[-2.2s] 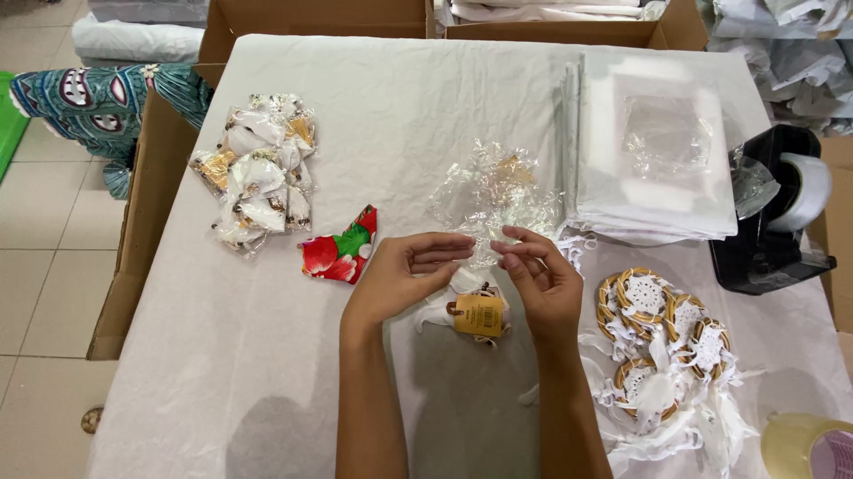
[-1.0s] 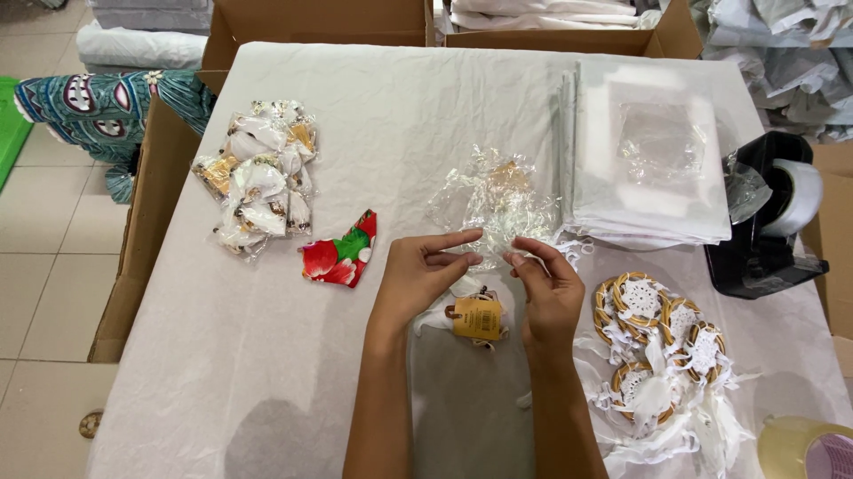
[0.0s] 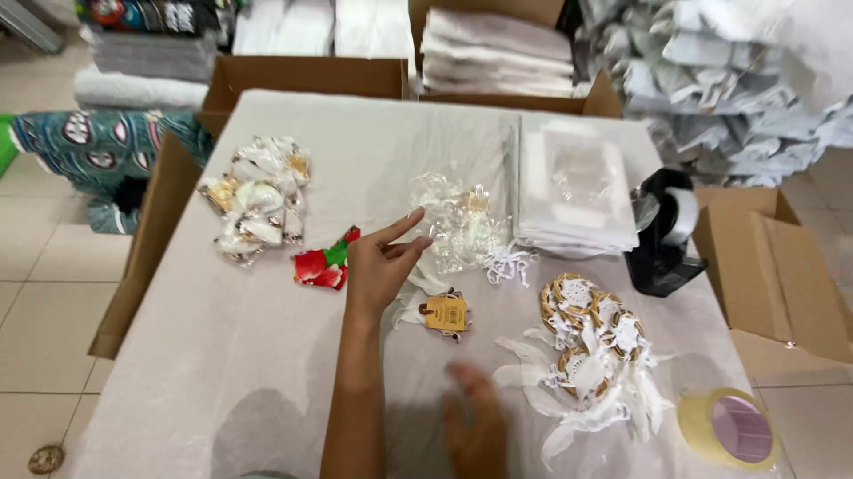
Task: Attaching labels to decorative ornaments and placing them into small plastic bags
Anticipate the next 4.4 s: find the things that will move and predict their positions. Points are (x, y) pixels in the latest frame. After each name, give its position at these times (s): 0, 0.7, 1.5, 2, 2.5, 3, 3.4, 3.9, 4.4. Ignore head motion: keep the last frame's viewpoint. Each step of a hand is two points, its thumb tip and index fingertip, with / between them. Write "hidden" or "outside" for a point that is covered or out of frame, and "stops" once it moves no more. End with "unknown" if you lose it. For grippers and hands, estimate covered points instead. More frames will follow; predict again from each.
small clear plastic bag: (435, 213) (271, 305) (380, 258) (398, 278) (404, 304) (407, 302) (409, 305) (410, 298) (418, 299)
white feather dreamcatcher ornament with yellow tag: (443, 311) (443, 311) (416, 346) (403, 379) (424, 428) (412, 416) (427, 405) (407, 429) (412, 421)
left hand: (428, 240)/(420, 213) (328, 397)/(297, 360) (383, 300)/(378, 278) (396, 322)/(389, 294) (383, 327)/(390, 310) (385, 328)/(392, 299) (386, 327)/(394, 313) (387, 327)/(394, 306) (393, 334)/(398, 303)
right hand: (450, 392)/(451, 367) (464, 345)/(448, 341) (446, 335)/(453, 307) (429, 374)/(448, 344) (465, 401)/(479, 375) (450, 397)/(479, 364) (433, 395)/(459, 379) (425, 405)/(443, 398) (446, 384)/(448, 379)

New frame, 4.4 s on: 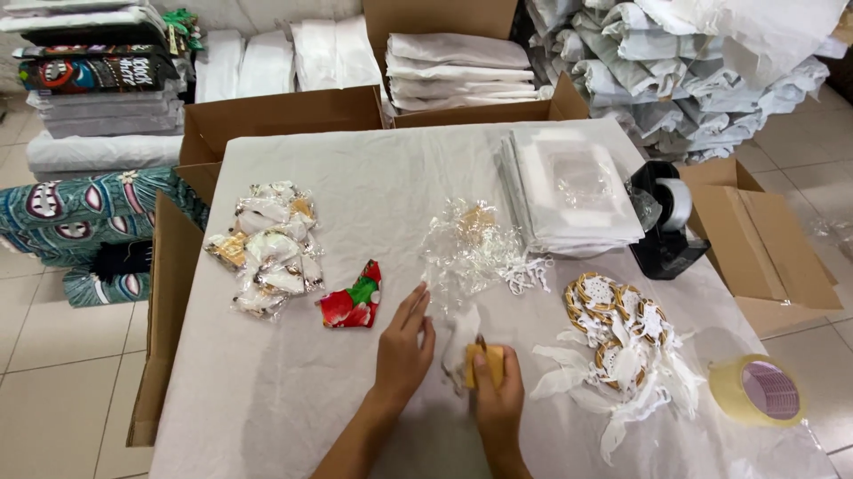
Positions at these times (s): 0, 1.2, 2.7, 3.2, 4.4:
small clear plastic bag: (445, 283) (454, 299) (437, 292) stops
white feather dreamcatcher ornament with yellow tag: (480, 362) (494, 354) (473, 364) (478, 366) (472, 381)
left hand: (427, 318)/(429, 289) (440, 327)/(444, 314) (425, 320)/(428, 304) (421, 316)/(426, 297) (425, 318)/(428, 294)
right hand: (479, 355)/(479, 353) (502, 342)/(519, 338) (466, 377)/(476, 360) (472, 370)/(478, 355) (469, 392)/(474, 398)

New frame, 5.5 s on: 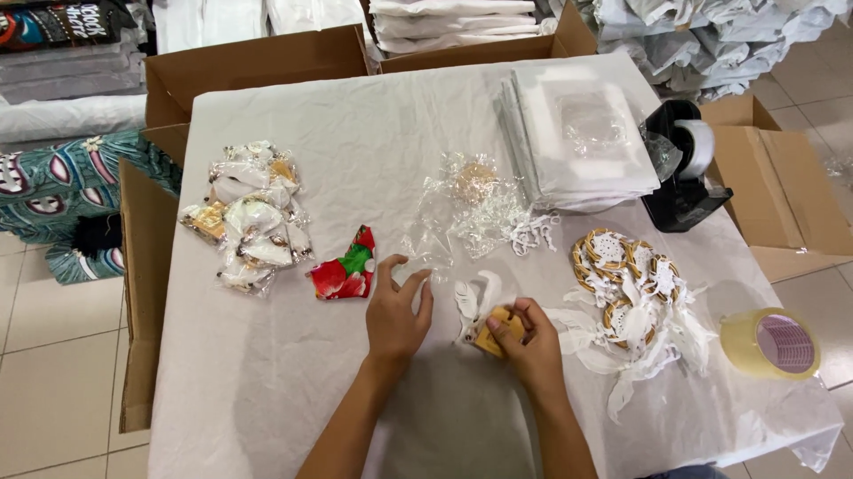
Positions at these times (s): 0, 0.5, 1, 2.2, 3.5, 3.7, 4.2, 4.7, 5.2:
small clear plastic bag: (426, 255) (429, 248) (429, 248) (429, 248) (429, 248) (429, 248) (427, 248) (433, 260) (458, 265)
white feather dreamcatcher ornament with yellow tag: (493, 327) (503, 323) (498, 327) (465, 348) (479, 328) (483, 328) (489, 337) (487, 338) (479, 328)
left hand: (426, 285)/(425, 271) (469, 318)/(472, 320) (452, 293)/(443, 291) (456, 299)/(492, 312) (467, 307)/(484, 300) (466, 311)/(477, 313) (418, 287)/(427, 273) (422, 283)/(426, 272) (453, 300)/(456, 287)
right hand: (489, 322)/(503, 317) (509, 312)/(517, 301) (514, 311)/(525, 297) (481, 367)/(461, 373) (476, 328)/(499, 300) (473, 327)/(470, 317) (488, 332)/(483, 328) (483, 331)/(480, 327) (475, 317)/(474, 314)

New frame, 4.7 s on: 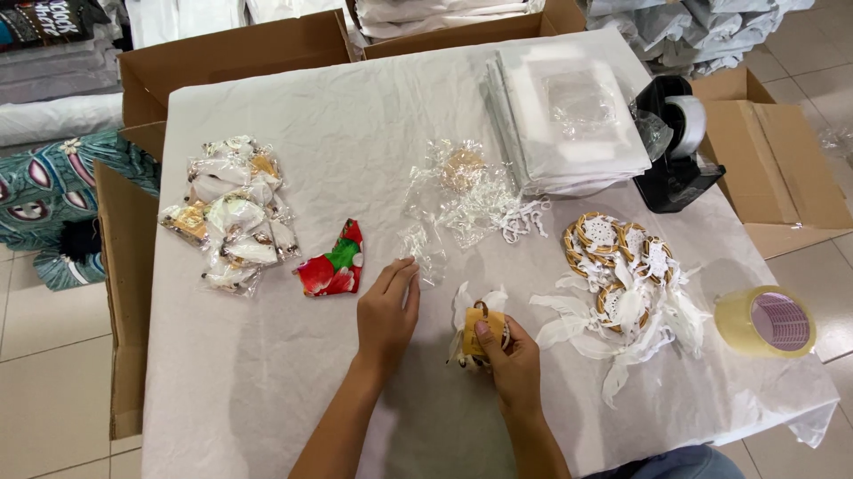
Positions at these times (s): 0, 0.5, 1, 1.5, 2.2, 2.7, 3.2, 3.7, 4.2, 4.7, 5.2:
small clear plastic bag: (424, 253) (450, 258) (446, 271) (448, 269) (451, 268) (451, 261) (450, 263) (447, 272) (450, 266) (439, 263) (441, 261)
white feather dreamcatcher ornament with yellow tag: (482, 330) (474, 320) (479, 318) (484, 317) (473, 330) (480, 311) (469, 309) (468, 299) (472, 326) (507, 294) (477, 308)
left hand: (414, 277)/(417, 266) (445, 294)/(448, 281) (441, 293)/(443, 288) (440, 295)/(455, 293) (443, 298)/(452, 272) (460, 305)/(463, 284) (457, 314)/(463, 282) (441, 315)/(457, 282) (453, 313)/(452, 281) (431, 305)/(441, 280) (448, 300)/(451, 282)
right hand: (478, 323)/(475, 319) (469, 310)/(468, 306) (476, 307)/(476, 306) (483, 306)/(484, 304) (466, 325)/(485, 309) (481, 299)/(505, 303) (473, 313)/(492, 309) (475, 302)/(491, 306) (482, 329)/(486, 305) (510, 309)/(520, 308) (465, 319)/(480, 304)

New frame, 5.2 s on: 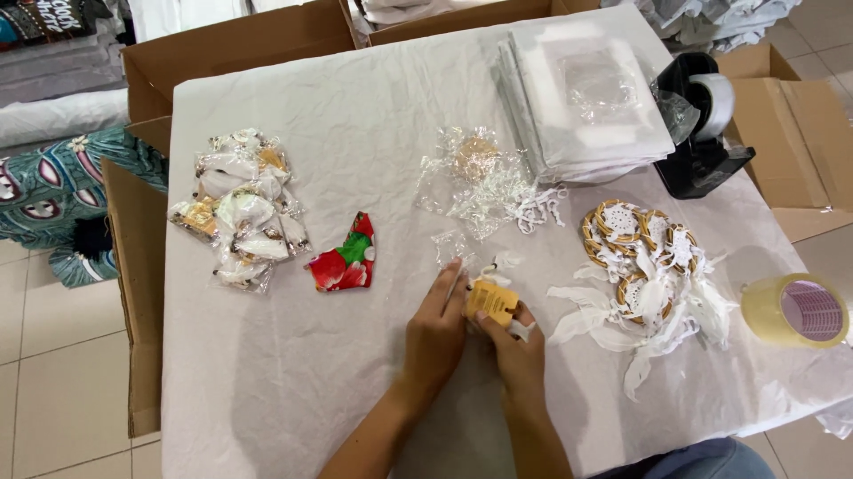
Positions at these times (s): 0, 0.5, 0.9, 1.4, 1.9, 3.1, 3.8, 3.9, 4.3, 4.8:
white feather dreamcatcher ornament with yellow tag: (492, 301) (495, 295) (499, 309) (498, 315) (494, 301) (487, 307) (506, 308) (504, 309) (503, 306) (491, 320)
left hand: (461, 294)/(464, 274) (463, 297)/(471, 274) (446, 299)/(461, 270) (484, 315)/(484, 279) (487, 310)/(499, 274) (484, 295)/(495, 313) (489, 311)/(485, 299) (496, 314)/(489, 313) (483, 305)/(478, 305) (494, 344)/(489, 283)
right hand: (479, 312)/(494, 296) (490, 301)/(503, 290) (505, 318)/(515, 296) (497, 329)/(512, 310) (496, 316)/(509, 302) (516, 342)/(482, 323) (528, 297)/(527, 285) (521, 300)/(525, 276) (551, 304)/(543, 283) (502, 311)/(496, 300)

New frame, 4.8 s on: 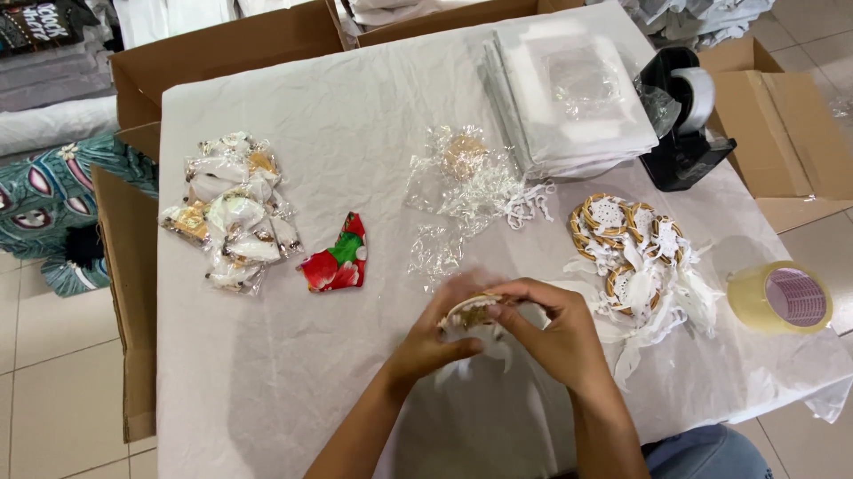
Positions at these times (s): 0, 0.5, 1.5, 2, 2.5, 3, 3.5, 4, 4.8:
white feather dreamcatcher ornament with yellow tag: (477, 317) (486, 293) (478, 298) (469, 300) (451, 306) (459, 308) (521, 303) (522, 309) (477, 305)
left hand: (480, 340)/(476, 281) (498, 346)/(490, 349) (505, 347)/(499, 308) (432, 277)/(482, 309) (446, 284)/(476, 280) (451, 301)/(476, 287) (436, 283)/(442, 268) (411, 286)/(430, 270) (440, 289)/(449, 272)
right hand: (488, 308)/(481, 297) (507, 287)/(510, 263) (501, 298)/(499, 285) (510, 295)/(513, 290) (494, 336)/(492, 314) (475, 326)/(473, 303) (528, 320)/(527, 306) (531, 324)/(527, 311) (488, 319)/(494, 309)

